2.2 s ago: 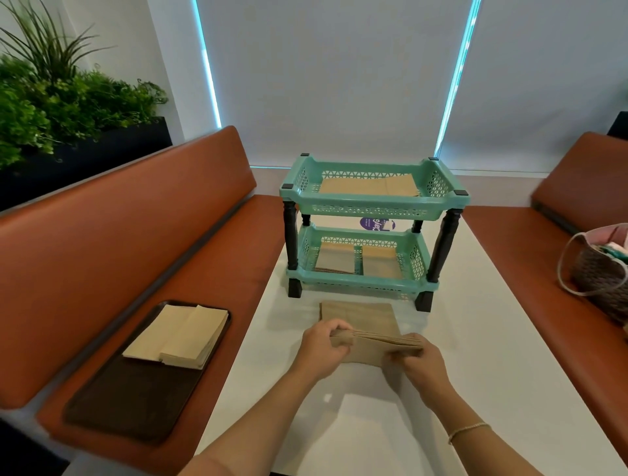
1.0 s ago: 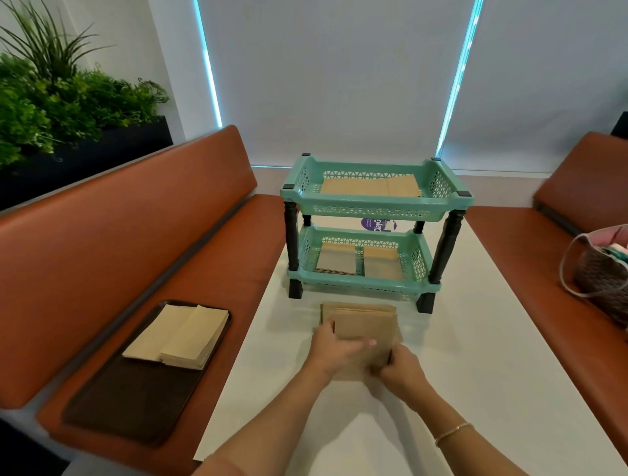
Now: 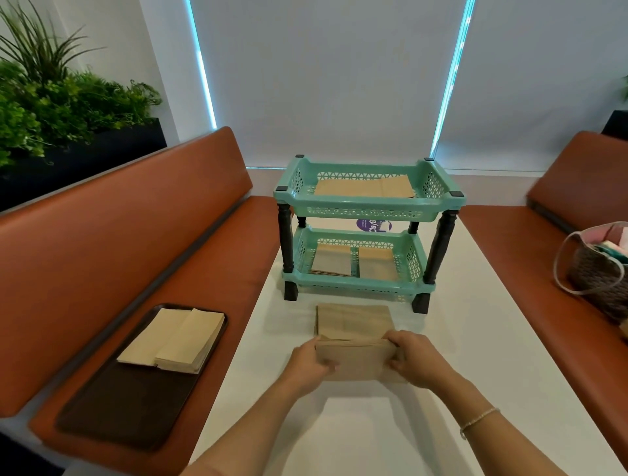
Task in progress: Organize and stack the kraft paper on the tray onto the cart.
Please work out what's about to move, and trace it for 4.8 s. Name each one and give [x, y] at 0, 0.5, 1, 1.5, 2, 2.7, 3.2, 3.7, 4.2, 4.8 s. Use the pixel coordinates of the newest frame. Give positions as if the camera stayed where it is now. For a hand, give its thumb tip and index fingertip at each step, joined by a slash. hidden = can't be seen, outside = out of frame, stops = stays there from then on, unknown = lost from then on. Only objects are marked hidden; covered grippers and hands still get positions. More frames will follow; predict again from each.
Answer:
small kraft paper bag stack: [355, 358] [361, 290] [376, 251] [382, 258] stops
small kraft paper bag stack: [354, 321] [354, 321] [354, 321] [354, 321] [354, 321] [354, 321] [354, 321] [354, 321] [354, 335] [370, 326]
left hand: [339, 362]/[338, 339] [363, 306]/[354, 295] [370, 255]/[355, 252] [373, 255]/[365, 256] [377, 268]/[368, 268] [368, 266]/[365, 265] [356, 268]/[350, 270] [330, 321]/[317, 312] [337, 338]/[319, 331] [357, 330]/[344, 309]
right hand: [391, 356]/[379, 345] [371, 313]/[371, 301] [382, 260]/[390, 265] [392, 257]/[400, 256] [385, 268]/[395, 265] [385, 266]/[390, 267] [389, 268]/[391, 269] [377, 334]/[389, 326] [381, 352]/[389, 345] [392, 340]/[393, 320]

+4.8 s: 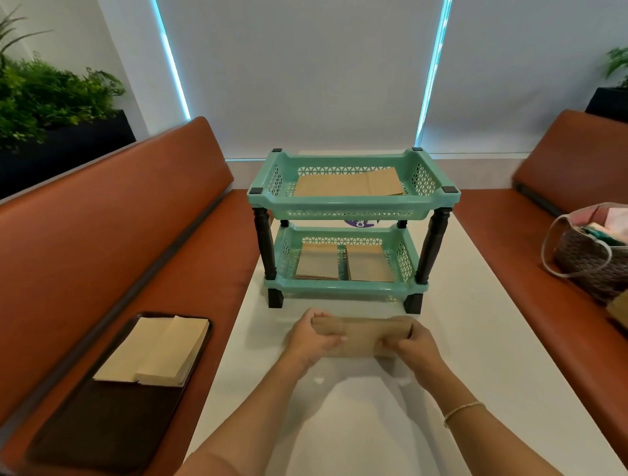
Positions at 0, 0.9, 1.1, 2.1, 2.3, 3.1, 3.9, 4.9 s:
small kraft paper bag stack: [361, 337] [355, 320] [356, 326] [346, 334] [346, 335] [359, 267] [370, 259] [369, 258]
left hand: [348, 340]/[332, 317] [349, 322]/[343, 305] [354, 331]/[343, 314] [337, 326]/[327, 308] [336, 334]/[322, 311] [352, 270]/[343, 268] [366, 254]/[352, 255] [369, 258]/[354, 259]
right hand: [385, 349]/[385, 326] [371, 313]/[382, 278] [366, 360]/[362, 330] [373, 318]/[362, 306] [374, 326]/[365, 315] [366, 279]/[376, 285] [380, 255]/[388, 255] [378, 262]/[386, 261]

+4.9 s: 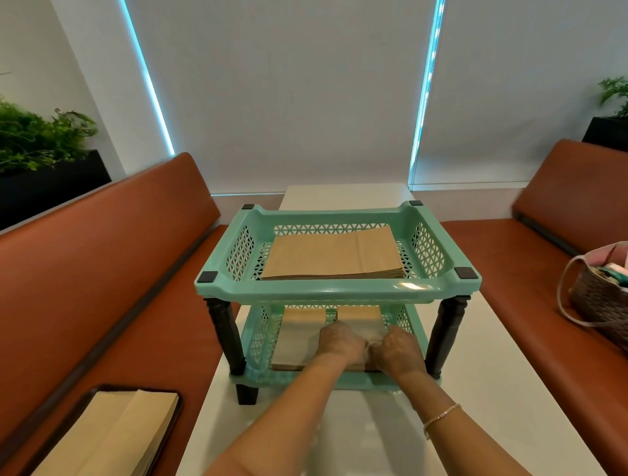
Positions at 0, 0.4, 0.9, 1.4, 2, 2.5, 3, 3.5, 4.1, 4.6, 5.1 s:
large kraft paper bag stack: [130, 435] [130, 435] [130, 435] [130, 435] [130, 435] [130, 435] [130, 435] [134, 428] [130, 432] [120, 447] [85, 446]
large kraft paper bag stack: hidden hidden hidden hidden hidden hidden hidden hidden hidden [19, 443] outside
left hand: [364, 339]/[345, 336] [351, 343]/[339, 339] [339, 346]/[337, 340] [319, 369]/[312, 356] outside outside [100, 467]/outside [119, 457]/outside [126, 455]/[117, 474] [103, 462]/[81, 469] outside/[27, 455]
right hand: [375, 340]/[385, 337] [379, 341]/[385, 337] [377, 345]/[382, 345] [354, 345]/[358, 331] [164, 461]/[161, 460] [91, 465]/[102, 453] [114, 471]/[127, 455] [126, 474]/[126, 469] outside/[131, 459] [131, 453]/[147, 408] [106, 440]/[149, 368]

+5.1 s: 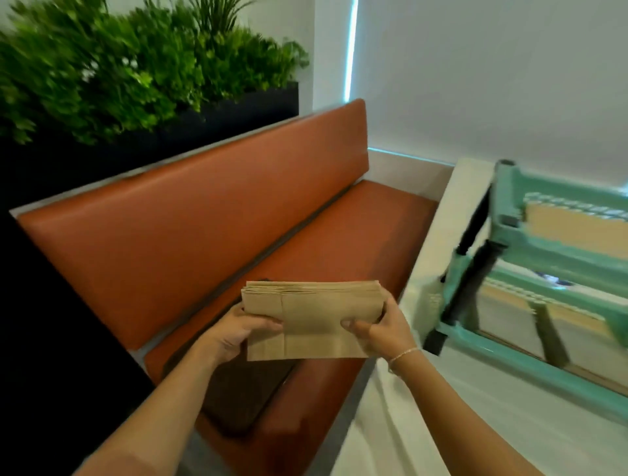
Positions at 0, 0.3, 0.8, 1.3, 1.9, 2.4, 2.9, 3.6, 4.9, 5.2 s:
large kraft paper bag stack: [312, 321] [419, 399] [547, 463] [543, 448] [540, 443] outside outside outside outside outside
large kraft paper bag stack: [312, 317] outside outside outside outside stops
left hand: [287, 334]/[285, 308] [399, 403]/[389, 382] [521, 437]/[487, 404] [512, 408]/[479, 369] [518, 420]/[483, 388] outside/[535, 456] outside/[524, 462] outside/[526, 473] outside outside/[553, 461]
right hand: [341, 325]/[369, 283] [469, 419]/[484, 388] outside outside/[623, 467] outside outside outside outside outside outside

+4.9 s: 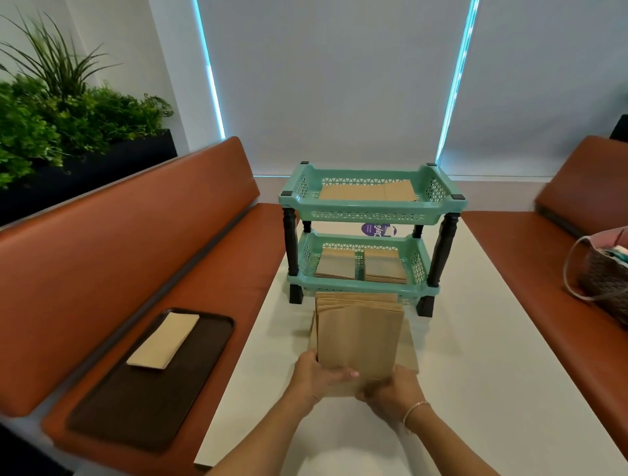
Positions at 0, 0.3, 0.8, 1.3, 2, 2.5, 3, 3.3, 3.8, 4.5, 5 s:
large kraft paper bag stack: [358, 343] [358, 337] [367, 348] [362, 365] [353, 229] [367, 144] [368, 186] stops
left hand: [367, 377]/[345, 354] [342, 338]/[335, 320] [332, 347]/[327, 324] [334, 366]/[326, 345] [303, 229]/[295, 218] [325, 144]/[321, 152] [335, 185]/[325, 188] [337, 187]/[324, 190] [336, 189]/[323, 192] [340, 188]/[326, 188] [377, 246]/[373, 251]
right hand: [358, 387]/[362, 381] [378, 390]/[388, 387] [393, 352]/[402, 331] [394, 383]/[393, 365] [376, 259]/[382, 239] [407, 148]/[413, 142] [403, 176]/[406, 174] [405, 179]/[406, 181] [403, 181]/[405, 183] [397, 175]/[405, 182] [376, 244]/[374, 245]

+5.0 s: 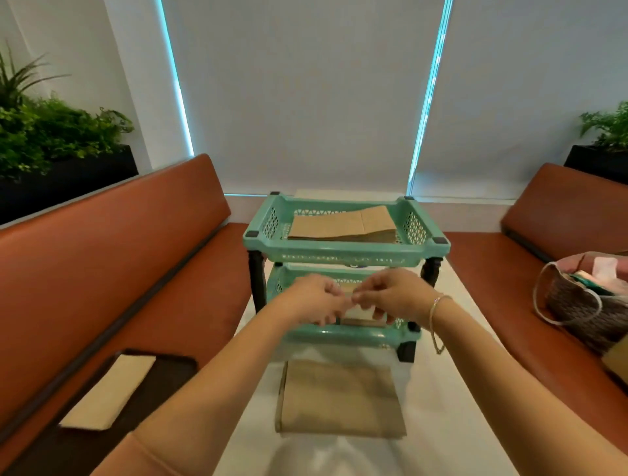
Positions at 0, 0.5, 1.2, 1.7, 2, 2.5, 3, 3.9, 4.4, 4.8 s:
large kraft paper bag stack: [339, 398] [337, 402] [342, 416] [347, 390] [344, 388] [346, 362] [340, 353] [344, 386] [354, 369] [359, 375]
left hand: [355, 298]/[350, 302] [305, 402]/[278, 382] [317, 418]/[282, 389] [329, 393]/[304, 360] [324, 387]/[302, 358] [332, 360]/[329, 341] [304, 361]/[295, 339] [316, 393]/[305, 372] [360, 387]/[336, 351] [362, 383]/[339, 349]
right hand: [353, 296]/[352, 297] [366, 411]/[387, 398] [369, 419]/[398, 405] [366, 403]/[386, 377] [371, 400]/[384, 379] [369, 358]/[390, 334] [380, 371]/[387, 353] [382, 382]/[381, 348] [363, 419]/[364, 406] [366, 396]/[367, 376]

